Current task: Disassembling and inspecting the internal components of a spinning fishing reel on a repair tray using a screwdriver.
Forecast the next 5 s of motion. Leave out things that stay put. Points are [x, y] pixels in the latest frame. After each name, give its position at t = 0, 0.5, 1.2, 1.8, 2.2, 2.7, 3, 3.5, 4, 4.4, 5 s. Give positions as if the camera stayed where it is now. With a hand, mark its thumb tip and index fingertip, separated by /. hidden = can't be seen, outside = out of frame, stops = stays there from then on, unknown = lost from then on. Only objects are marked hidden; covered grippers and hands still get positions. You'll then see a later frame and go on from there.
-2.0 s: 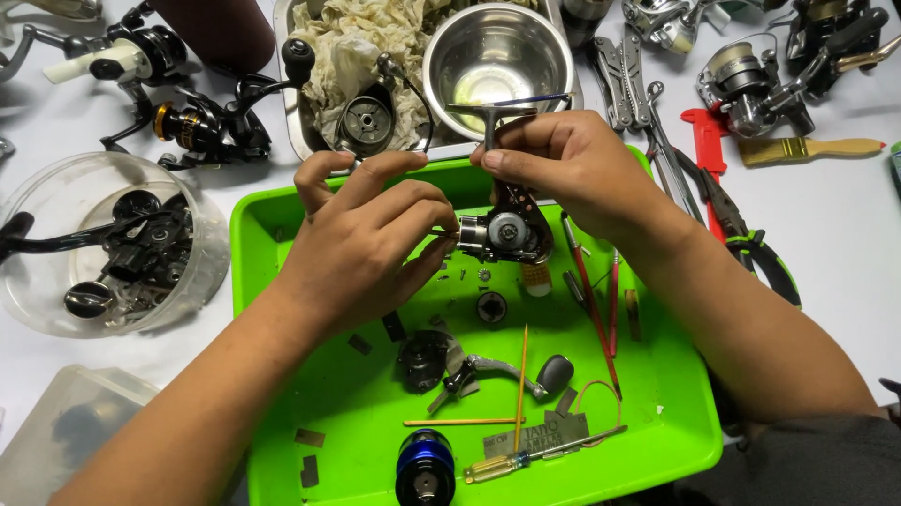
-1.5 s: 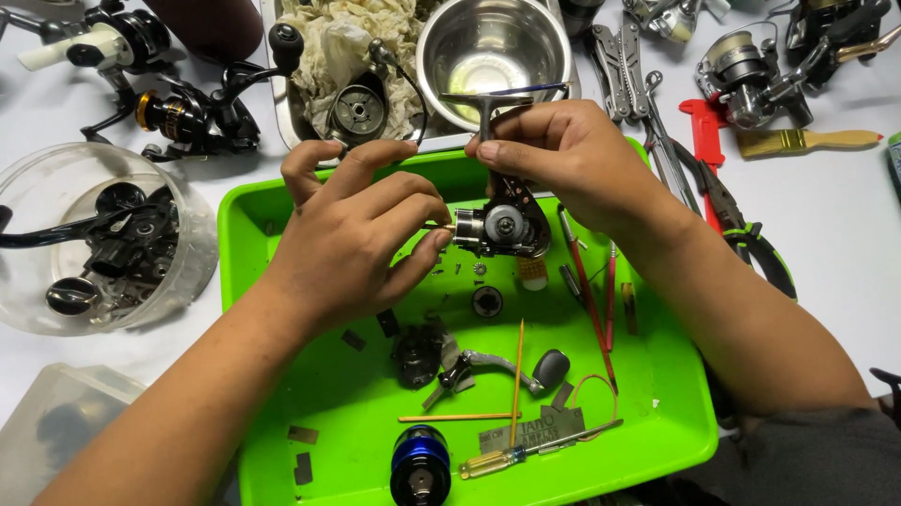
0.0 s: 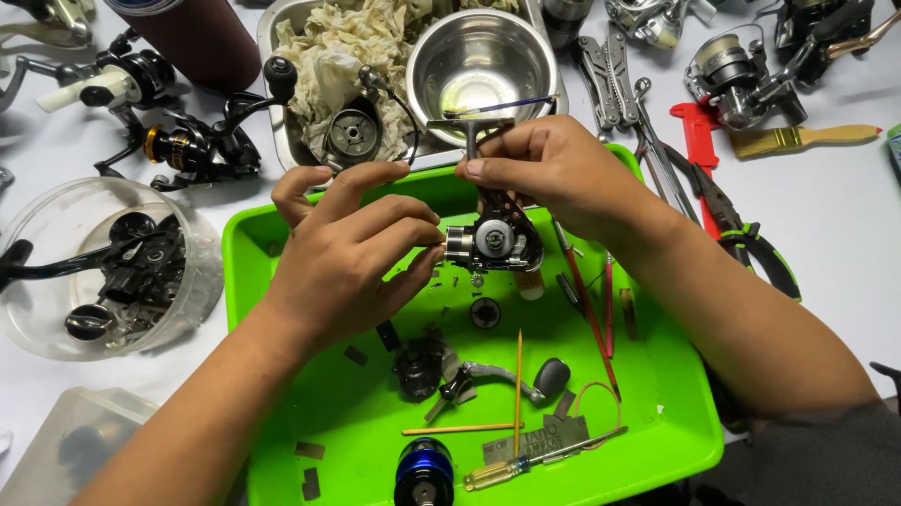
left hand: [437, 234]/[427, 245] [438, 242]/[431, 233] [436, 243]/[433, 232] [439, 244]/[428, 240] [439, 245]/[428, 240] [439, 242]/[428, 242] [437, 245]/[425, 243] [433, 237]/[425, 243] [438, 241]/[424, 247] [437, 234]/[427, 247] [347, 149]/[339, 77]
right hand: [461, 173]/[457, 182] [464, 174]/[459, 174] [465, 170]/[455, 171] [466, 172]/[455, 171] [465, 175]/[455, 173] [465, 175]/[454, 172] [466, 174]/[455, 169] [468, 174]/[454, 165] [469, 174]/[455, 169] [469, 177]/[455, 167] [479, 153]/[463, 149]

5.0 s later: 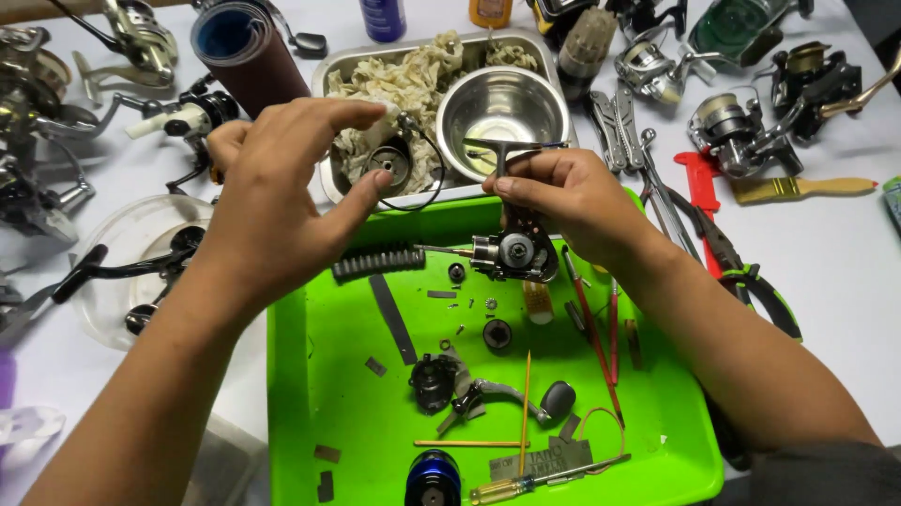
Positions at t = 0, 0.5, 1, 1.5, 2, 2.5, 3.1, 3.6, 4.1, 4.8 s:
left hand: [387, 180]/[386, 122] [373, 94]/[372, 104] [371, 92]/[380, 100] [376, 109]/[409, 97] [377, 82]/[373, 94] [383, 35]/[370, 42] [394, 214]/[406, 197] [455, 258]/[457, 228] [475, 269]/[480, 250] [477, 269]/[489, 271]

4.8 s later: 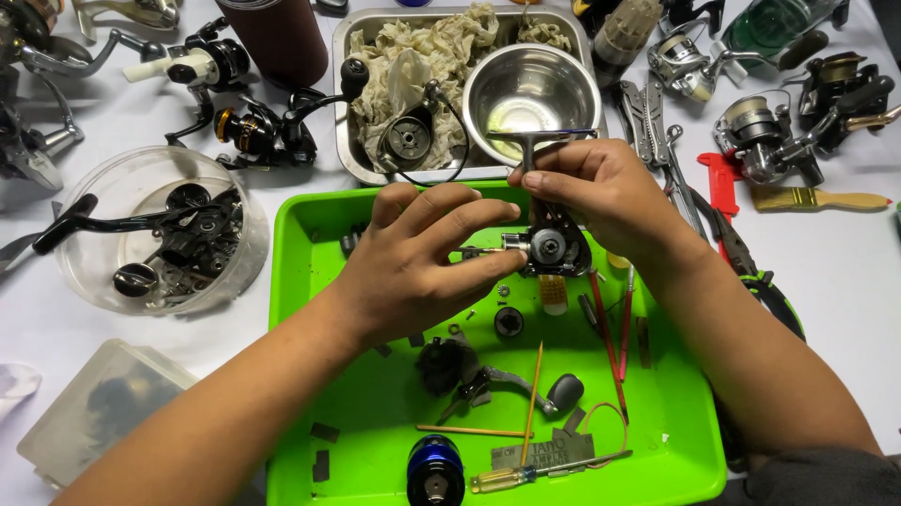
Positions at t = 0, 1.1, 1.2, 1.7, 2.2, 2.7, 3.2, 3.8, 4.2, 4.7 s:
spinning reel body with exposed gear and shaft: [549, 240] [546, 240] [547, 240] [549, 241] [545, 240] [554, 234] [511, 242] [435, 198] [430, 195] [427, 194]
left hand: [503, 256]/[517, 259] [392, 64]/[409, 37] [381, 67]/[425, 44] [400, 82]/[393, 68] unknown
right hand: [527, 182]/[509, 178] [525, 183]/[510, 178] [528, 182]/[511, 177] [528, 183]/[510, 176] [526, 184]/[510, 177] [536, 164]/[528, 162] [492, 169]/[483, 160] [516, 142]/[560, 156] [444, 382]/[429, 374] [442, 383]/[444, 379]

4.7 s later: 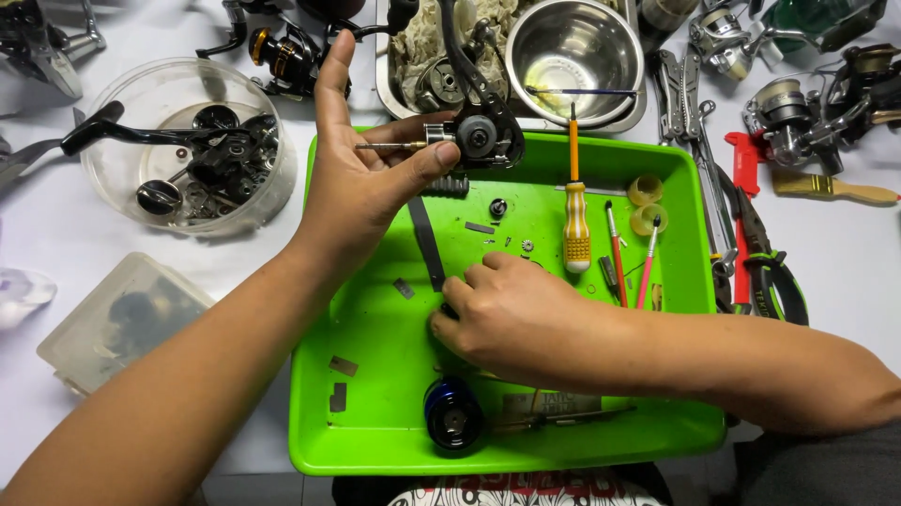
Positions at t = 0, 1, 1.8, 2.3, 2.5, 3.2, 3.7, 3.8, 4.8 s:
spinning reel body with exposed gear and shaft: [477, 129] [495, 157] [496, 162] [497, 159] [497, 165] [504, 176] [500, 165] [496, 155] [492, 153]
reel side cover plate: [449, 312] [634, 93] [598, 54] [605, 81] [589, 95] [557, 143] [651, 64] [662, 66] [435, 305]
left hand: [449, 154]/[353, 39] [466, 175]/[395, 60] [465, 184]/[425, 91] [472, 182]/[457, 124] [473, 183]/[459, 131] [481, 195]/[472, 140] [474, 186]/[468, 132] [470, 181]/[463, 126] [467, 180]/[453, 124]
right hand: [464, 327]/[466, 323] [681, 41]/[628, 54] [674, 18]/[621, 30] [673, 58]/[619, 60] [656, 70]/[605, 69] [582, 171]/[569, 108] [704, 68]/[664, 36] [723, 64]/[673, 35] [514, 220]/[517, 214]

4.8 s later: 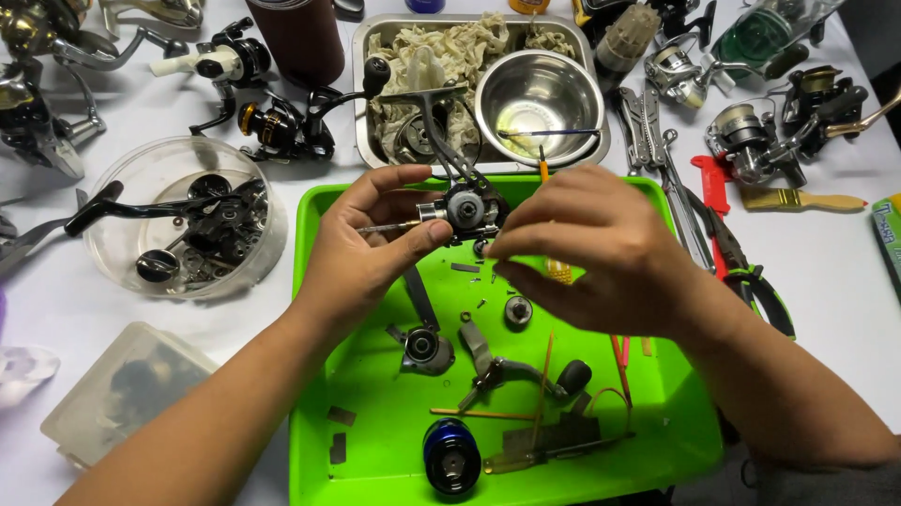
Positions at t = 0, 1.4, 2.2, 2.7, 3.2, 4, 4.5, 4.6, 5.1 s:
spinning reel body with exposed gear and shaft: [466, 202] [482, 227] [460, 197] [464, 201] [466, 202] [477, 221] [481, 226] stops
left hand: [444, 230]/[429, 178] [471, 258]/[456, 213] [447, 223]/[427, 186] [449, 224]/[429, 188] [450, 226]/[430, 189] [466, 249]/[449, 206] [470, 253]/[452, 207] stops
right hand: [488, 267]/[490, 262] [483, 231]/[490, 225] [516, 302]/[522, 281] [522, 320]/[525, 296] [530, 320]/[524, 291] [479, 222]/[485, 223] [484, 222]/[491, 229] [485, 224]/[491, 230] [491, 229]/[494, 233]

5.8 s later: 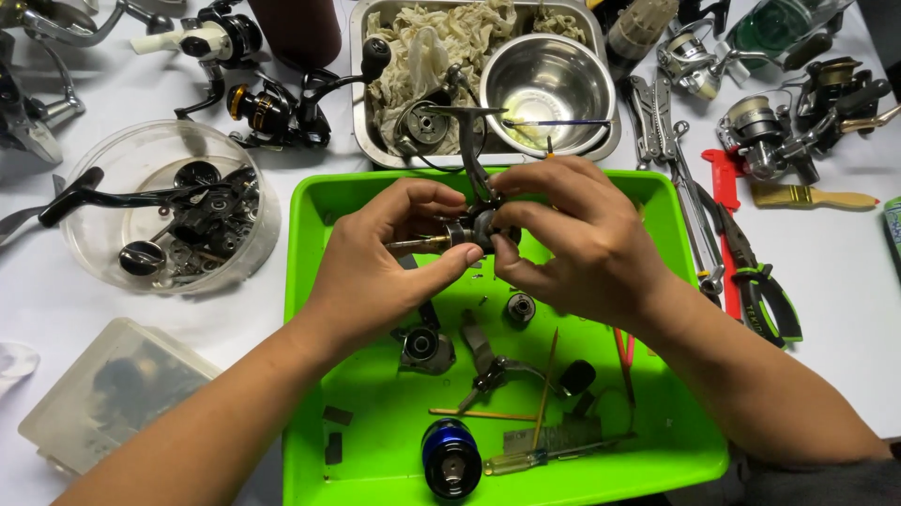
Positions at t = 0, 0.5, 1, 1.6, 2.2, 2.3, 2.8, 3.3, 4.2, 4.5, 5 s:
spinning reel body with exposed gear and shaft: [487, 221] [490, 218] [490, 223] [498, 238] [496, 236] [487, 223] [489, 225] [491, 221] [491, 225] [491, 224] [480, 215]
left hand: [477, 256]/[460, 211] [480, 251]/[462, 206] [476, 246]/[452, 202] [487, 264]/[469, 215] [485, 262]/[464, 212] [477, 251]/[455, 204] [482, 258]/[459, 209] [482, 256]/[462, 209] [486, 263]/[475, 241] [488, 260]/[473, 241] [483, 252]/[462, 230]
right hand: [493, 230]/[498, 221] [504, 226]/[506, 226] [491, 246]/[489, 205] [499, 258]/[500, 221] [498, 253]/[500, 217] [492, 249]/[503, 210] [496, 229]/[504, 227] [500, 223]/[508, 230] [520, 228]/[545, 240] [518, 223]/[537, 235] [512, 211]/[518, 225]

